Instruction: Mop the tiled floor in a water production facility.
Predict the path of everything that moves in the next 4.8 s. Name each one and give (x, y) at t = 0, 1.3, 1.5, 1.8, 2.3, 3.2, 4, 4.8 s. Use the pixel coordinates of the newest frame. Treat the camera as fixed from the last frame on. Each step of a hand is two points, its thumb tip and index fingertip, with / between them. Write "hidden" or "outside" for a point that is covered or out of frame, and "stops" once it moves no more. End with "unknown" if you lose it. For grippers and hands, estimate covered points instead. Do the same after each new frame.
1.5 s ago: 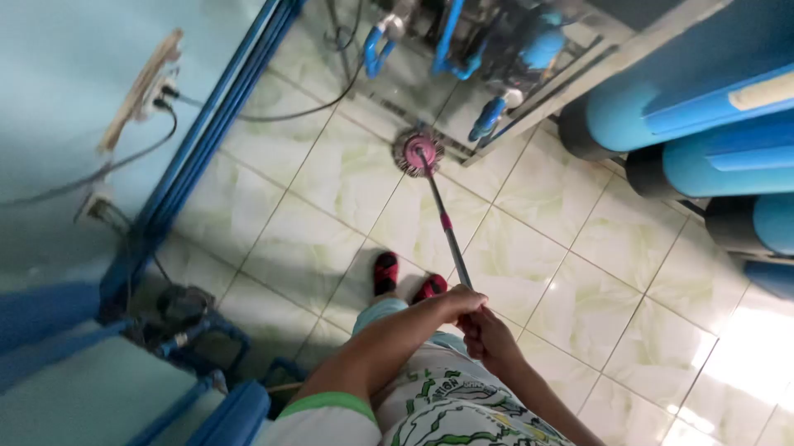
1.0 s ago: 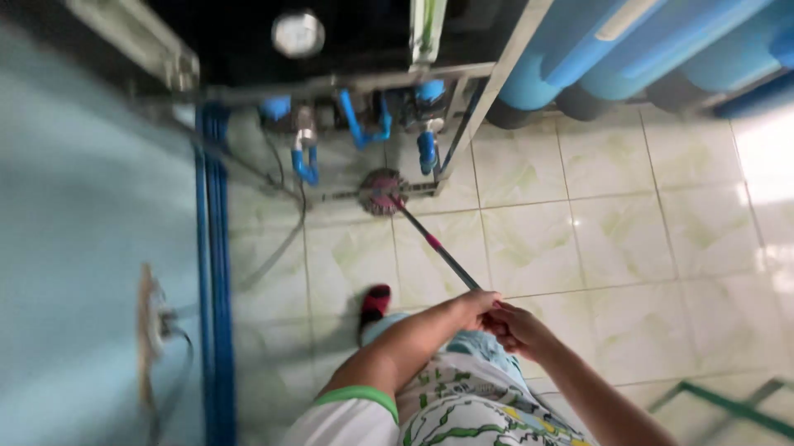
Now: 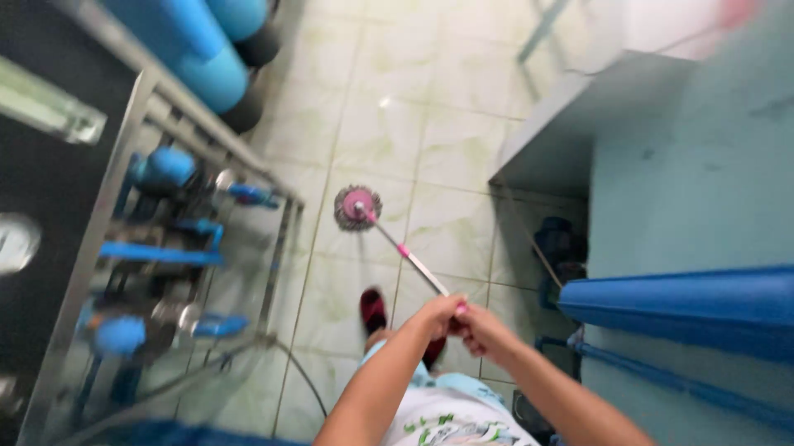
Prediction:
pink spin mop with metal handle: (403, 250) (428, 337) (432, 376) (432, 356) (438, 248) (466, 367) (486, 218) (469, 287)
left hand: (468, 298)/(472, 313) (445, 411)/(440, 432) outside (461, 437)/outside (453, 314)/(448, 334) outside (487, 290)/(481, 302) (483, 375)/(484, 391)
right hand: (459, 310)/(460, 318) (431, 438)/(422, 444) outside outside (442, 321)/(434, 328) outside (487, 288)/(475, 293) (480, 383)/(474, 372)

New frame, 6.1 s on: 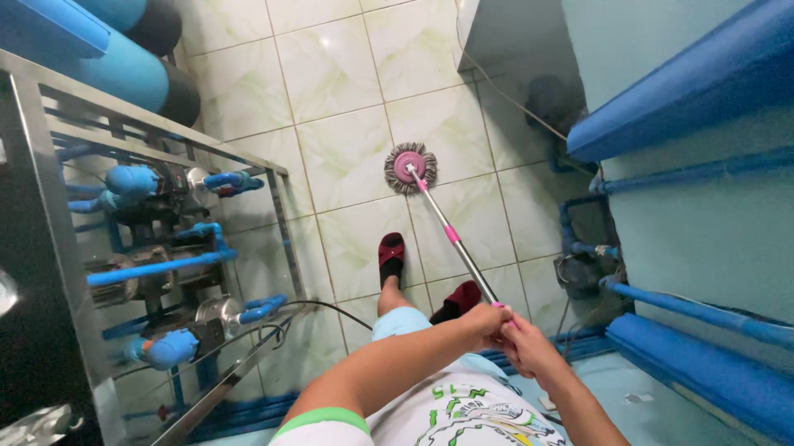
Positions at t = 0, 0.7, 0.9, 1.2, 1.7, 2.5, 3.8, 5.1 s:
pink spin mop with metal handle: (452, 234) (379, 117) (389, 160) (409, 250) (381, 219) (368, 228) (350, 280) (334, 280)
left hand: (512, 312)/(517, 325) (414, 180)/(417, 194) (428, 229)/(432, 243) (463, 321)/(466, 334) (430, 276)/(434, 284) (405, 305)/(411, 313) (392, 360)/(394, 348) (381, 353)/(376, 339)
right hand: (504, 325)/(495, 323) (401, 179)/(397, 194) (416, 234)/(410, 247) (454, 342)/(453, 349) (421, 291)/(421, 305) (393, 325)/(391, 329) (375, 380)/(369, 383) (367, 381)/(364, 377)

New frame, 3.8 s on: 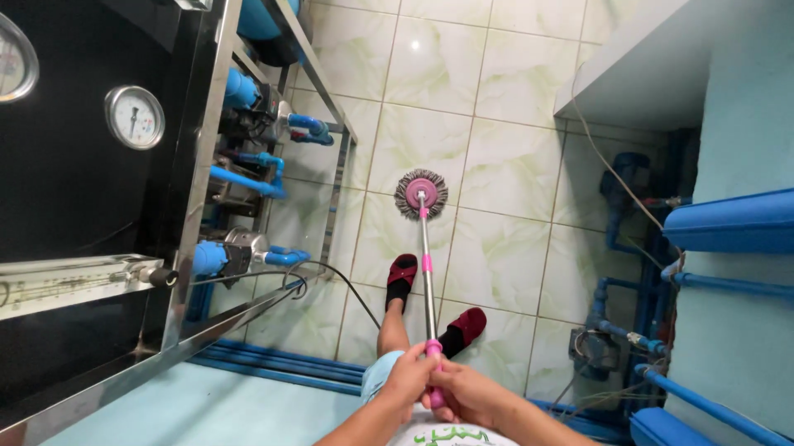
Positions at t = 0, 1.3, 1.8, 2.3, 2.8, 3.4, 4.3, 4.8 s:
pink spin mop with metal handle: (427, 264) (417, 257) (414, 164) (414, 208) (404, 212) (410, 209) (404, 155) (416, 261)
left hand: (436, 357)/(439, 348) (436, 346)/(425, 332) (433, 231)/(423, 219) (439, 295)/(435, 283) (439, 286)/(439, 279) (435, 289)/(435, 285) (417, 219)/(408, 210) (432, 342)/(435, 334)
right hand: (426, 370)/(419, 370) (429, 367)/(423, 362) (424, 247)/(420, 242) (432, 311)/(424, 294) (433, 302)/(427, 295) (430, 307)/(423, 291) (406, 233)/(406, 217) (426, 365)/(420, 355)

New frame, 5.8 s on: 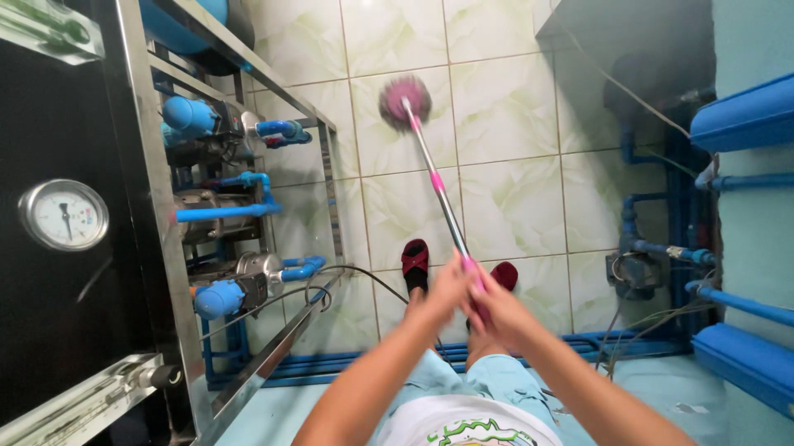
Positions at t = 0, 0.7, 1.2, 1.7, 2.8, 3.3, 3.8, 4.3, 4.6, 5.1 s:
pink spin mop with metal handle: (437, 181) (462, 127) (515, 221) (513, 148) (588, 179) (563, 49) (615, 178) (649, 147) (655, 103) (630, 182)
left hand: (473, 271)/(468, 253) (488, 204)/(483, 192) (568, 331)/(553, 303) (534, 226)/(519, 203) (630, 262)/(621, 261) (576, 133)/(572, 133) (667, 290)/(652, 282) (674, 225)/(666, 243) (654, 178)/(650, 197) (668, 273)/(669, 289)
right hand: (472, 287)/(467, 262) (482, 214)/(476, 205) (573, 341)/(561, 317) (541, 233)/(531, 231) (636, 272)/(620, 268) (588, 130)/(574, 123) (685, 295)/(665, 282) (709, 238)/(691, 229) (689, 185)/(673, 179) (701, 291)/(680, 267)

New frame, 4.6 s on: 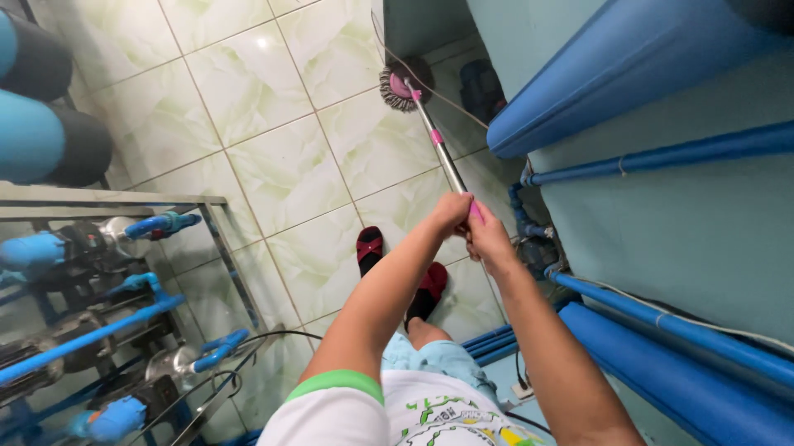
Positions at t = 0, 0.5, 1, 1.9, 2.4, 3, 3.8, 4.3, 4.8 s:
pink spin mop with metal handle: (437, 138) (425, 218) (345, 72) (321, 77) (340, 123) outside (316, 129) (269, 36) (260, 36)
left hand: (471, 195)/(475, 211) (487, 286)/(494, 299) (397, 148)/(404, 157) (366, 155)/(374, 165) (401, 187)/(407, 190) (326, 68)/(331, 69) (363, 195)/(367, 191) (312, 102)/(317, 98) (304, 119)/(303, 109)
right hand: (470, 209)/(462, 204) (485, 311)/(475, 289) (376, 149)/(372, 143) (349, 159)/(353, 143) (393, 194)/(395, 174) (292, 51)/(298, 51) (348, 199)/(344, 188) (300, 109)/(306, 85) (289, 123)/(298, 96)

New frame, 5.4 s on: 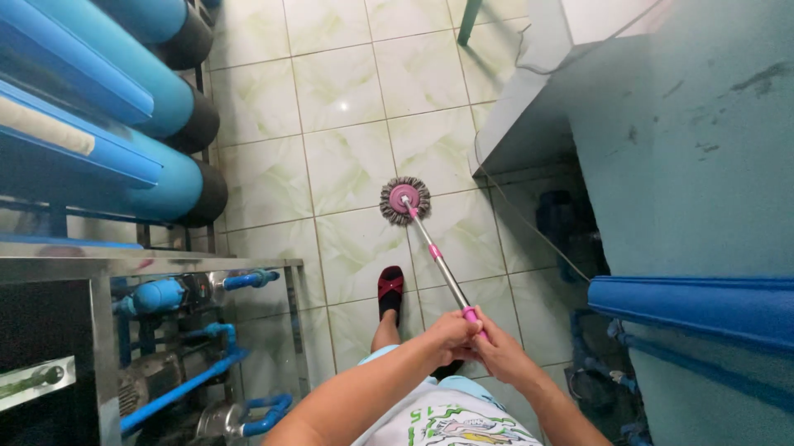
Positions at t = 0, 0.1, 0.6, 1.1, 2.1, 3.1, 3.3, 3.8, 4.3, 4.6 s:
pink spin mop with metal handle: (434, 251) (428, 233) (390, 144) (408, 244) (357, 153) (370, 299) (355, 249) (326, 176) (351, 290) (338, 268)
left hand: (481, 323)/(482, 320) (472, 303)/(473, 300) (419, 206)/(411, 198) (454, 330)/(456, 330) (387, 214)/(389, 212) (419, 370)/(425, 377) (400, 317)/(403, 323) (363, 236)/(368, 241) (402, 367)/(413, 372) (386, 336)/(392, 339)
right hand: (473, 334)/(475, 307) (464, 315)/(467, 288) (406, 208)/(412, 189) (438, 332)/(441, 293) (377, 217)/(378, 203) (401, 394)/(397, 366) (379, 330)/(376, 310) (340, 245)/(340, 242) (387, 392)/(388, 361) (369, 350)/(364, 332)

